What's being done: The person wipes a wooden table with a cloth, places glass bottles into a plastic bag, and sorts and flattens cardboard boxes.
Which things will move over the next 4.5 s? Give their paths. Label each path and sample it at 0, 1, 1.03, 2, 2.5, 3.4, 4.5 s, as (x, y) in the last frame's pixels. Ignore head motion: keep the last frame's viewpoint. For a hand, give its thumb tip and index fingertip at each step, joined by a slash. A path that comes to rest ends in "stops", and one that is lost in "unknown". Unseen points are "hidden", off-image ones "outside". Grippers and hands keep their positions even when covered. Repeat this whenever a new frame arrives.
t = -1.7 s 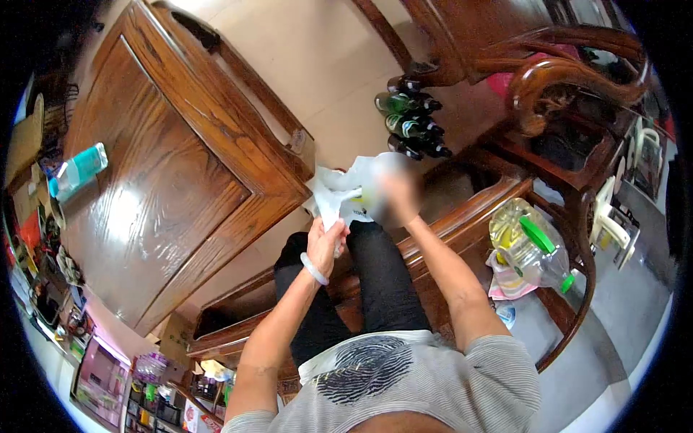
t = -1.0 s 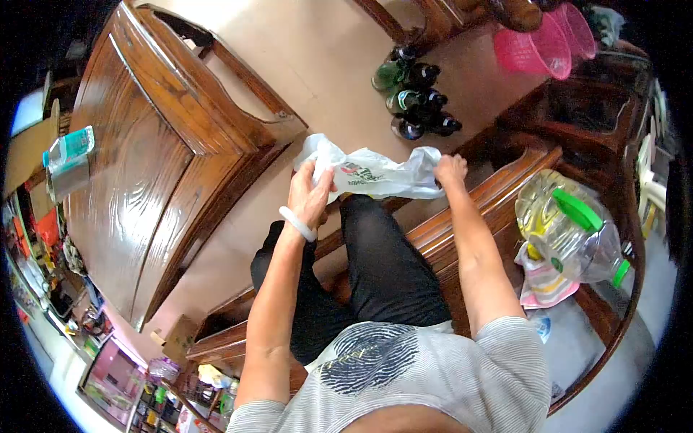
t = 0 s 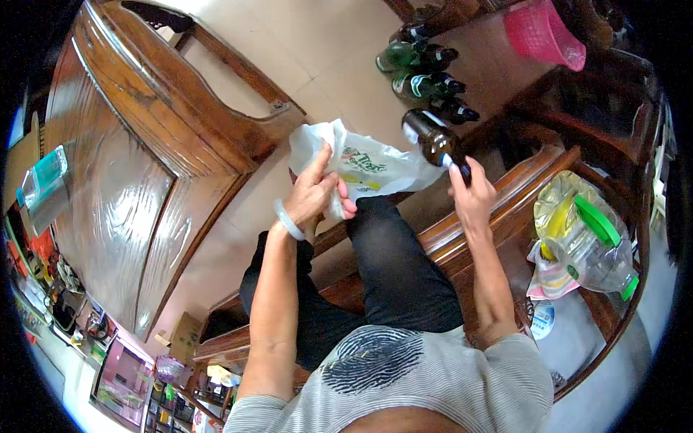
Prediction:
white plastic bag: (363, 165) (377, 145) (377, 146) (364, 139) (346, 143) (350, 133) (350, 135)
brown glass bottle: (433, 139) (404, 155) (403, 156) (397, 151) stops
green glass bottle with neck label: (424, 87) (424, 87) (424, 87) (422, 85) (433, 129) (379, 144) (385, 133)
left hand: (338, 175)/(330, 140) (345, 170)/(334, 122) (346, 171)/(335, 123) (332, 161)/(321, 121) (336, 157)/(320, 117) (335, 152)/(323, 112) (327, 154)/(317, 118)
right hand: (454, 167)/(465, 157) (407, 166)/(415, 161) (408, 165)/(416, 160) (425, 93)/(447, 84) (462, 154)/(478, 146) (394, 155)/(402, 145) (466, 116)/(472, 111)

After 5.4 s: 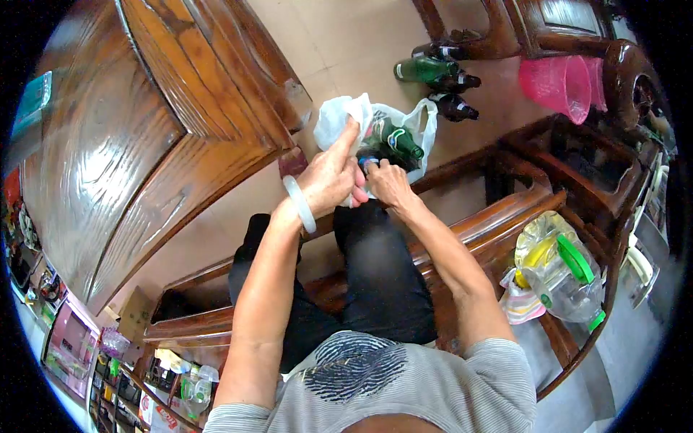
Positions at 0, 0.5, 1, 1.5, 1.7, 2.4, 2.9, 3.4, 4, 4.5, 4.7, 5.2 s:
white plastic bag: (377, 139) (389, 139) (378, 134) (382, 144) (379, 129) (364, 142) (365, 141) (367, 135) (371, 138) (384, 133) (385, 130) (364, 127)
brown glass bottle with blue label: (454, 107) (454, 107) (448, 106) (490, 158) (404, 158) (367, 147) stops
green glass bottle: (423, 70) (423, 70) (423, 70) (423, 70) (423, 70) (423, 70) (425, 81) (403, 154) (363, 135) (361, 119) stops
left hand: (356, 163)/(355, 120) (362, 163)/(362, 121) (346, 148)/(344, 111) (357, 152)/(358, 117) (354, 154)/(355, 118) (345, 156)/(352, 120) (331, 138)/(338, 109) (356, 143)/(365, 128) (335, 162)/(355, 137) (330, 144)/(330, 118) (336, 141)/(336, 113) (312, 149)/(316, 115)
right hand: (376, 175)/(376, 167) (397, 169)/(404, 171) (464, 115)/(471, 106) (533, 211)/(543, 196) (450, 191)/(455, 172) (395, 127)/(404, 125) (448, 98)/(456, 88) (432, 176)/(446, 160) (370, 132)/(371, 122) (360, 126)/(367, 113) (367, 123)/(378, 101) (445, 56)/(455, 46)

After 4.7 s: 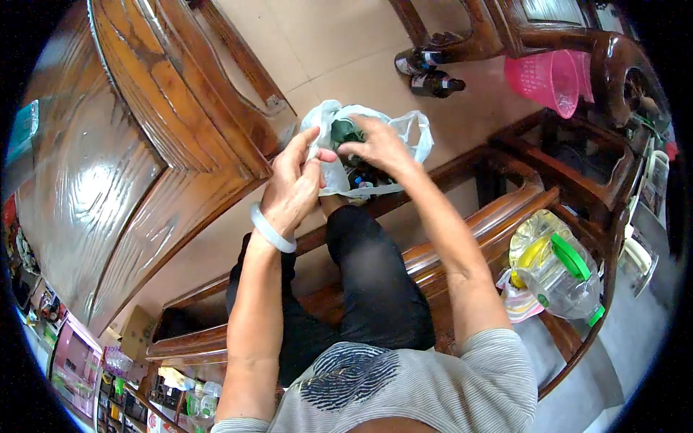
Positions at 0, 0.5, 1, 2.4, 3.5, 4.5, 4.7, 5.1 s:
white plastic bag: (366, 146) (346, 145) (346, 157) (366, 147) (359, 141) (350, 186) (349, 182) (330, 186)
brown glass bottle with blue label: (417, 62) (414, 62) (425, 121) (341, 163) hidden hidden hidden hidden
brown glass bottle with blue label: (435, 84) (435, 84) (435, 84) (435, 84) (432, 86) (355, 198) hidden hidden
left hand: (318, 161)/(317, 131) (295, 170)/(297, 135) (305, 167)/(317, 140) (321, 167)/(330, 148) (305, 155)/(316, 142) (322, 188)/(329, 171) (324, 186)/(326, 170) (334, 206)/(336, 191)
right hand: (351, 137)/(360, 113) (428, 62)/(437, 50) (475, 144)/(487, 133) (336, 185)/(341, 177) (444, 92)/(457, 83) (357, 204)/(357, 192) (345, 191)/(342, 181) (335, 178)/(334, 169)

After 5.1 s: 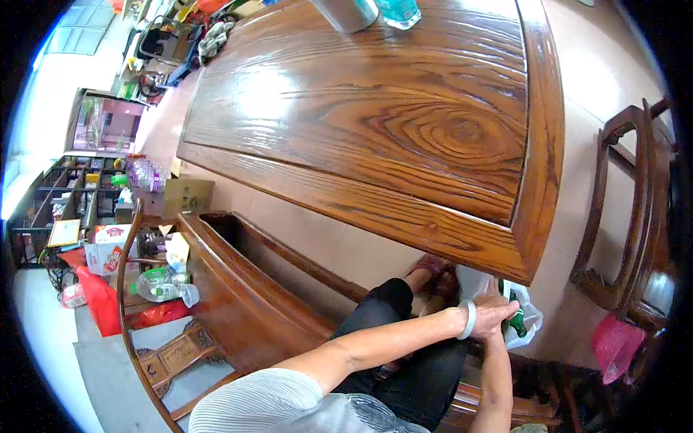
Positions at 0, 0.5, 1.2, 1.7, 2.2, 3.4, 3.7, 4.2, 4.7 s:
white plastic bag: (507, 309) (519, 310) (516, 304) (505, 309) (501, 334) (486, 323) (466, 341) (64, 281) (61, 99)
left hand: (496, 320)/(507, 314) (489, 311)/(495, 307) (493, 297)/(495, 299) (491, 301)/(490, 304) (495, 354)/(494, 352) (164, 333)/(168, 332) (161, 332)/(167, 341) (153, 242)/(155, 244) (124, 194)/(130, 194)
right hand: (482, 301)/(487, 296) (479, 275)/(483, 270) (496, 331)/(495, 325) (538, 331)/(536, 330) (514, 360)/(502, 352) (513, 358)/(508, 362) (513, 380)/(512, 389) unknown

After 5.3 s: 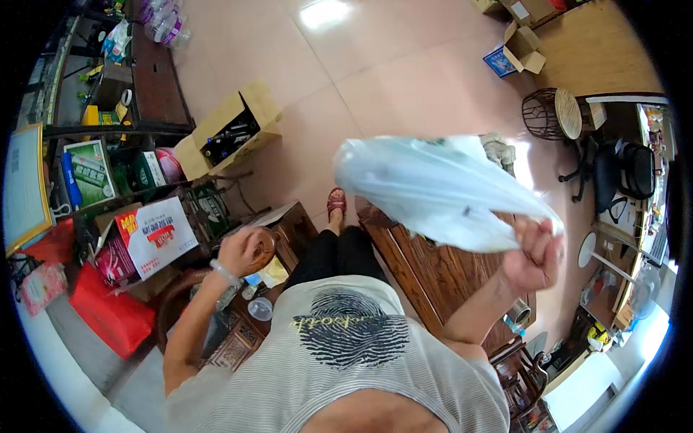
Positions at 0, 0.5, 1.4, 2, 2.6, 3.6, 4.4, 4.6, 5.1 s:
white plastic bag: (433, 193) (462, 43) (552, 35) (502, 32) (492, 33) (490, 29) (510, 33) stops
open cardboard box with blue sides: (513, 52) (513, 52) (513, 52) (513, 52) (507, 49) (489, 21) stops
left hand: (256, 239)/(258, 234) (501, 72)/(499, 81) (546, 33)/(549, 42) (499, 32)/(499, 35) (492, 35)/(493, 38) (493, 32)/(494, 34) (512, 34)/(513, 35) (513, 34)/(514, 36) (507, 38)/(507, 40)
right hand: (562, 238)/(546, 261) (529, 63)/(523, 72) (554, 39)/(553, 40) (547, 64)/(547, 66) (519, 57)/(522, 65) (501, 27)/(501, 34) (502, 32)/(500, 28) (517, 47)/(512, 38) (526, 45)/(522, 41)

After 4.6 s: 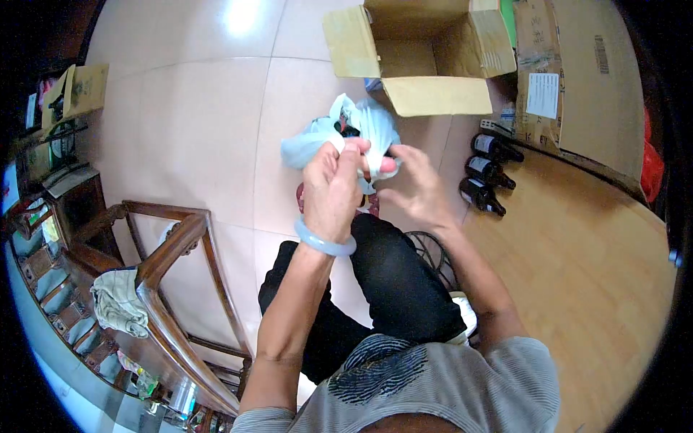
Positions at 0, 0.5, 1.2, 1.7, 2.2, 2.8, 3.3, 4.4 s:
white plastic bag: (341, 135) (378, 147) (360, 154) (345, 154) (333, 164) (329, 158) (319, 164) (341, 158)
brown glass bottle with white label: (481, 196) (481, 196) (476, 200) (364, 189) (310, 202) (308, 194) (306, 189) (299, 175)
left hand: (356, 143)/(367, 148) (287, 148)/(300, 152) (277, 180)/(289, 172) (274, 210)/(280, 194) (262, 209)/(271, 198) (271, 216)/(277, 208) (269, 210)/(275, 201) (272, 194)/(277, 191)
right hand: (390, 181)/(403, 146) (466, 185)/(468, 166) (489, 208)/(494, 202) (423, 214)/(427, 187) (321, 212)/(323, 202) (294, 182)/(296, 178) (274, 176)/(275, 167) (297, 196)/(297, 193)

